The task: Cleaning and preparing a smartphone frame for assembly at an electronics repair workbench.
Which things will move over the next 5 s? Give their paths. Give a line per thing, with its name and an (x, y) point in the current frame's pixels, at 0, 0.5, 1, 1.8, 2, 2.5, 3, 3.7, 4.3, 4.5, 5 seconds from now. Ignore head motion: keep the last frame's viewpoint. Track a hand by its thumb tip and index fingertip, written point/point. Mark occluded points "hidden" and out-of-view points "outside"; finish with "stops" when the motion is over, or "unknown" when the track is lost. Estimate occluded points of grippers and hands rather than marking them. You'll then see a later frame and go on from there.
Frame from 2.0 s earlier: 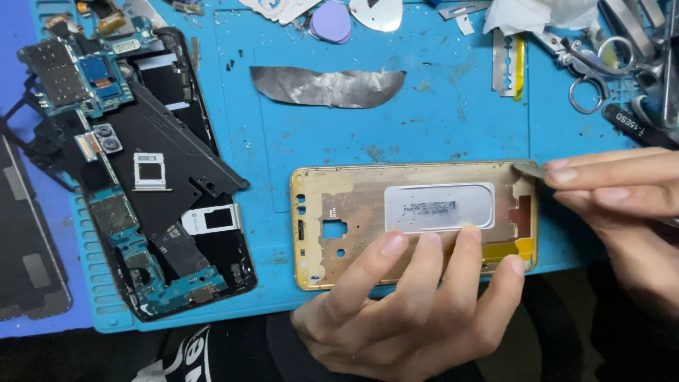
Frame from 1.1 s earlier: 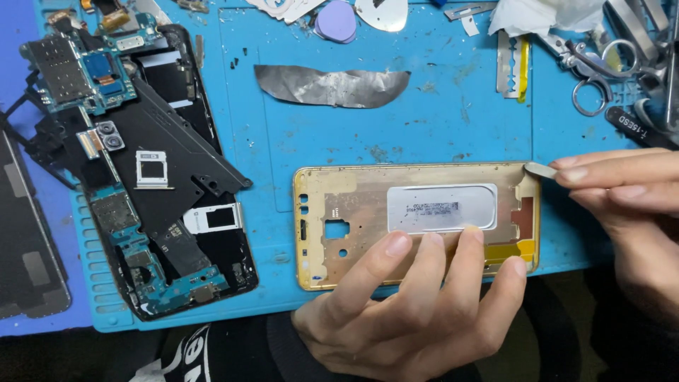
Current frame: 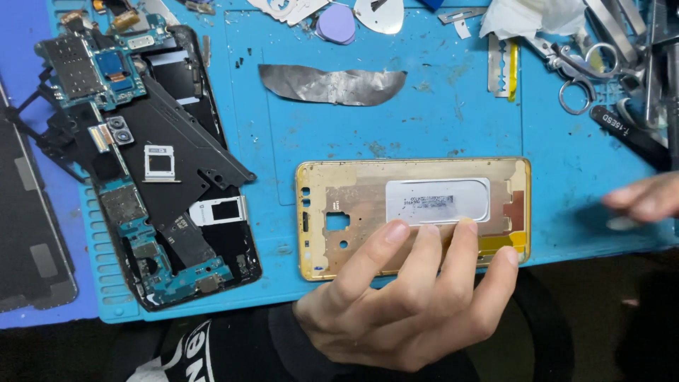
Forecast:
metal spatula scraper tool: (652, 221) (667, 190) (658, 167) (628, 197) (633, 197) (635, 195) (625, 205) (623, 200) (623, 199) (626, 198) (610, 201)
left hand: (489, 246)/(505, 247) (498, 264)/(507, 263) (490, 257)/(509, 263) (465, 226)/(497, 251) (469, 229)/(500, 249) (473, 234)/(504, 252) (474, 233)/(505, 253) (479, 229)/(502, 252) (478, 236)/(505, 252) (476, 238)/(501, 252) (473, 239)/(498, 250)
right hand: (655, 161)/(616, 143) outside/(649, 153) (590, 154)/(608, 162) (572, 184)/(569, 187) (582, 182)/(597, 183) (579, 181)/(606, 180) (553, 197)/(597, 178) (560, 194)/(599, 178) (566, 191)/(600, 176) (572, 187)/(606, 174) (541, 190)/(582, 177)

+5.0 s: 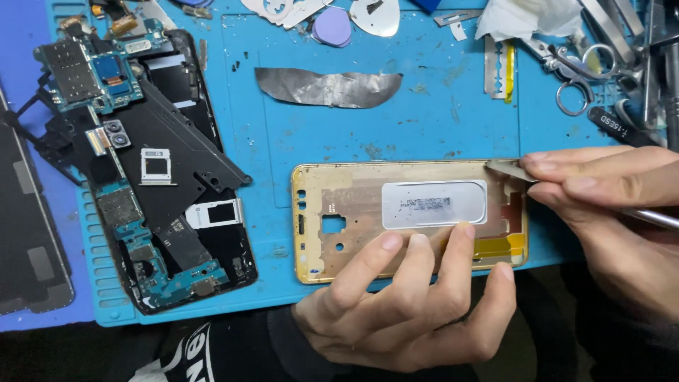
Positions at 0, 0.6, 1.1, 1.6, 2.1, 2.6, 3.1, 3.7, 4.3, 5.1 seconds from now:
metal spatula scraper tool: (613, 207) (611, 212) (615, 204) (625, 205) (618, 197) (636, 196) (607, 202) (660, 197) (629, 241) (631, 245)
left hand: (475, 246)/(501, 258) (474, 244)/(498, 261) (481, 243)/(502, 262) (480, 251)/(499, 263) (453, 301)/(447, 247) (438, 325)/(407, 243) (410, 240)/(423, 254) (428, 209)/(454, 228) (425, 233)/(449, 254) (407, 254)/(434, 243)
right hand: (543, 196)/(584, 183) (540, 200)/(573, 182) (551, 201)/(587, 179) (566, 199)/(602, 181) (572, 190)/(596, 170) (584, 186)/(606, 167) (548, 197)/(575, 190) (566, 178)/(598, 176) (545, 228)/(563, 212) (584, 259)/(547, 239)

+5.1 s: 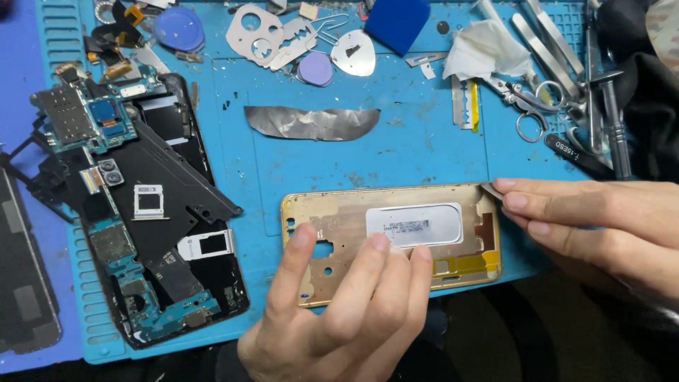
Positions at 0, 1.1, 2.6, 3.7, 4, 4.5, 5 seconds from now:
metal spatula scraper tool: (586, 243) (556, 232) (572, 226) (575, 231) (569, 224) (561, 222) (546, 225)
left hand: (407, 259)/(429, 248) (403, 252)/(423, 247) (410, 257)/(432, 246) (397, 248)/(431, 249) (398, 249)/(428, 245) (393, 248)/(424, 241) (393, 253)/(422, 245)
right hand: (551, 257)/(521, 242) (534, 276)/(517, 232) (552, 210)/(534, 206) (546, 236)/(526, 237) (530, 227)/(533, 213) (521, 226)/(523, 218) (507, 232)/(500, 231)

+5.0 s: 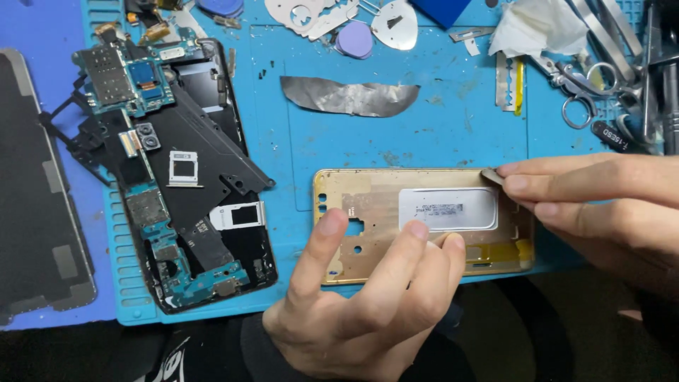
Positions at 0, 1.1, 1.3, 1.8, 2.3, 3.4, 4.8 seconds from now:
metal spatula scraper tool: (596, 223) (602, 215) (584, 220) (582, 220) (600, 217) (585, 231) (563, 226)
left hand: (431, 243)/(465, 236) (436, 241)/(463, 233) (431, 244)/(464, 234) (432, 243)/(463, 237) (431, 243)/(465, 233) (434, 250)/(457, 234) (425, 249)/(447, 234)
right hand: (549, 227)/(542, 226) (559, 219)/(565, 212) (526, 214)/(544, 229) (535, 223)/(530, 229) (559, 218)/(568, 214) (543, 240)/(512, 226) (529, 230)/(490, 210)

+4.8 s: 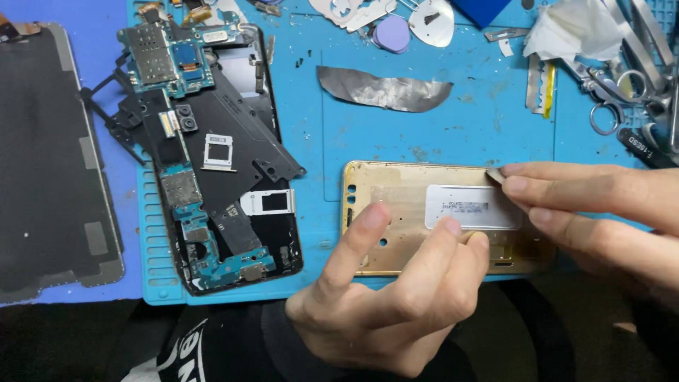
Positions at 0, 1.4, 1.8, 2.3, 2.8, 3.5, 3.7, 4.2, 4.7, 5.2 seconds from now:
metal spatula scraper tool: (592, 233) (599, 230) (604, 230) (614, 230) (608, 230) (605, 230) (603, 230) (596, 229) (572, 238) (573, 240)
left hand: (462, 246)/(487, 231) (463, 241)/(490, 234) (466, 242)/(490, 235) (468, 228)/(487, 239) (460, 237)/(486, 238) (462, 240)/(488, 240) (464, 239)/(486, 238) (467, 235)/(491, 240) (464, 245)/(485, 241) (464, 242)/(487, 239)
right hand: (556, 236)/(517, 214) (556, 288)/(545, 231) (569, 325)/(546, 233) (564, 229)/(572, 222) (568, 249)/(547, 232) (552, 226)/(564, 224) (558, 227)/(559, 225) (546, 227)/(539, 229) (522, 231)/(513, 233) (523, 246)/(506, 224)

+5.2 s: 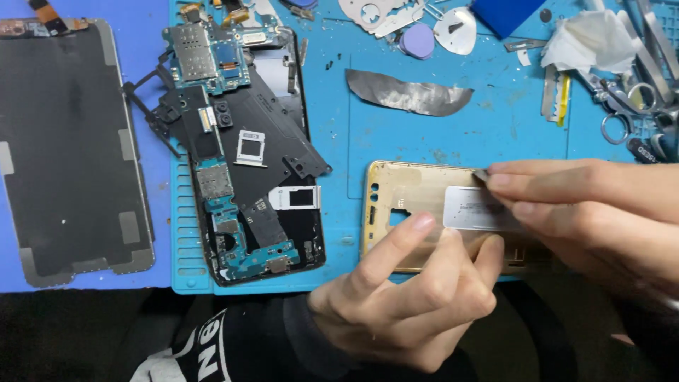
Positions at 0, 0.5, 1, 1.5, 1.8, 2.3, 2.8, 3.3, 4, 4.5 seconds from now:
metal spatula scraper tool: (581, 240) (608, 236) (613, 238) (577, 235) (592, 234) (568, 259) (541, 270) (563, 260) (542, 263) (521, 258)
left hand: (480, 239)/(502, 237) (479, 235)/(501, 240) (479, 232)/(502, 242) (475, 254)/(496, 243) (480, 265)/(486, 279) (446, 257)/(475, 293) (455, 262)/(471, 311) (451, 257)/(474, 315) (473, 267)/(473, 312) (480, 285)/(472, 316)
right hand: (532, 246)/(516, 224) (554, 239)/(543, 223) (557, 230)/(567, 234) (529, 237)/(499, 228) (537, 228)/(536, 232) (511, 248)/(507, 236) (479, 245)/(470, 231) (501, 241)/(502, 241) (481, 238)/(474, 231) (465, 236)/(454, 230)

